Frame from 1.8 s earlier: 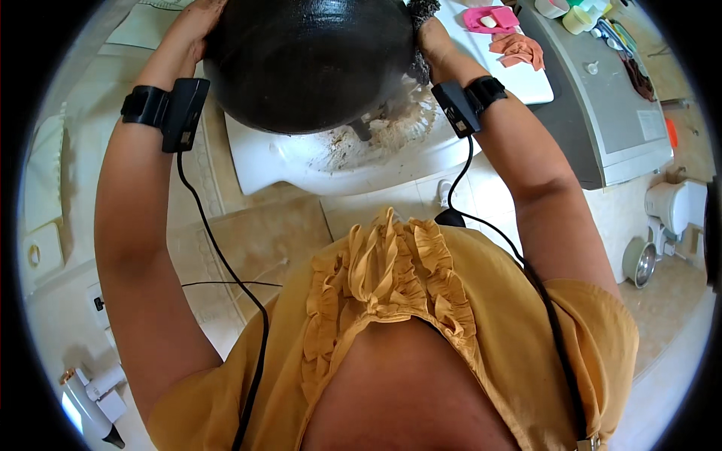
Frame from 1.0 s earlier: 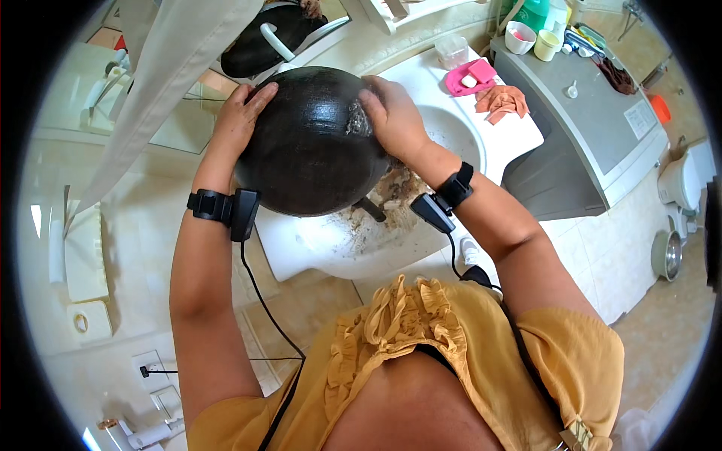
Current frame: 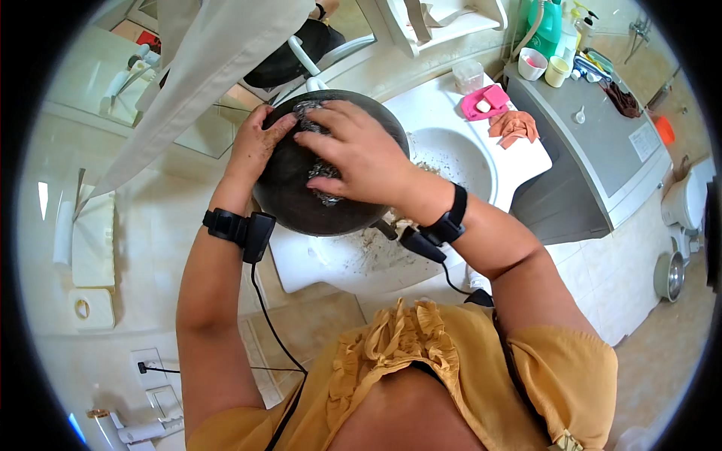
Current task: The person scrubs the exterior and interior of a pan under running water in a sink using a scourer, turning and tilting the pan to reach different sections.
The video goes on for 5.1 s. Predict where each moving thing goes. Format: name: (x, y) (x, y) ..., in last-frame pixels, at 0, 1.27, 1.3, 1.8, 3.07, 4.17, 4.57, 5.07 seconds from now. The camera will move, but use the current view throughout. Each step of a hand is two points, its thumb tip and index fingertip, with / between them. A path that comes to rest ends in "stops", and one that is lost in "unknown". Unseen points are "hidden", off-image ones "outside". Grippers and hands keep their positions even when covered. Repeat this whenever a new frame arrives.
black pan: (327, 163) (330, 172) (330, 173) (335, 177) (311, 206) (326, 217) (315, 211) (288, 207)
steel wool scourer: (320, 163) (387, 117) (385, 114) (394, 114) (336, 160) (377, 177) (373, 159) (363, 157)
left hand: (297, 116)/(286, 115) (282, 136)/(268, 136) (284, 137)/(268, 136) (306, 118)/(288, 139) (273, 147)/(266, 169) (283, 205)/(285, 225) (258, 184)/(268, 185) (254, 132)/(259, 146)
right hand: (317, 183)/(302, 137) (379, 111)/(362, 91) (382, 112)/(360, 91) (372, 97)/(368, 92) (333, 147)/(328, 127) (375, 163)/(373, 141) (359, 133)/(344, 131) (348, 123)/(342, 105)

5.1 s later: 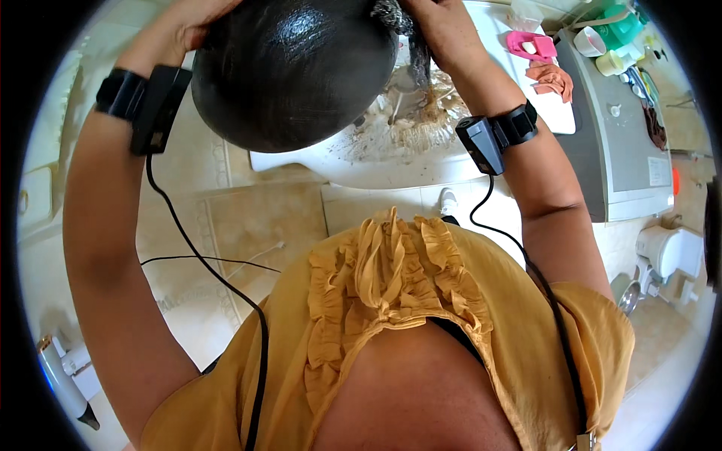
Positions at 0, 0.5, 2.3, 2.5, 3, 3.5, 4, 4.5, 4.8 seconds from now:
black pan: (293, 59) (303, 62) (244, 338) (287, 275) (394, 93) (404, 80) (409, 86) (409, 92) (413, 86)
steel wool scourer: (404, 29) (402, 20) (244, 313) (404, 161) (491, 44) (501, 45) (498, 56) (500, 50) (501, 38)
left hand: outside outside (141, 362)/(128, 332) (173, 290)/(192, 243) (404, 29)/(382, 49) (411, 22)/(394, 38) (374, 61)/(358, 71) (351, 70)/(341, 97) (351, 33)/(343, 67)
right hand: outside outside (110, 374)/(72, 283) (159, 134)/(179, 56) outside outside (459, 10)/outside (455, 4)/outside outside

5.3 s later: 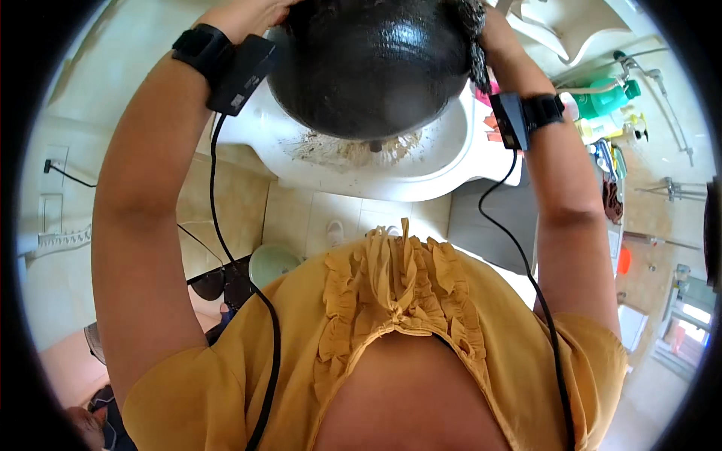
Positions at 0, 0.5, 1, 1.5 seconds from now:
black pan: (368, 62) (398, 47) (395, 45) (417, 53)
steel wool scourer: (475, 36) (487, 43) (476, 31) (492, 44)
left hand: outside outside outside outside/(407, 1)
right hand: outside/(435, 4) outside/(461, 11) outside outside

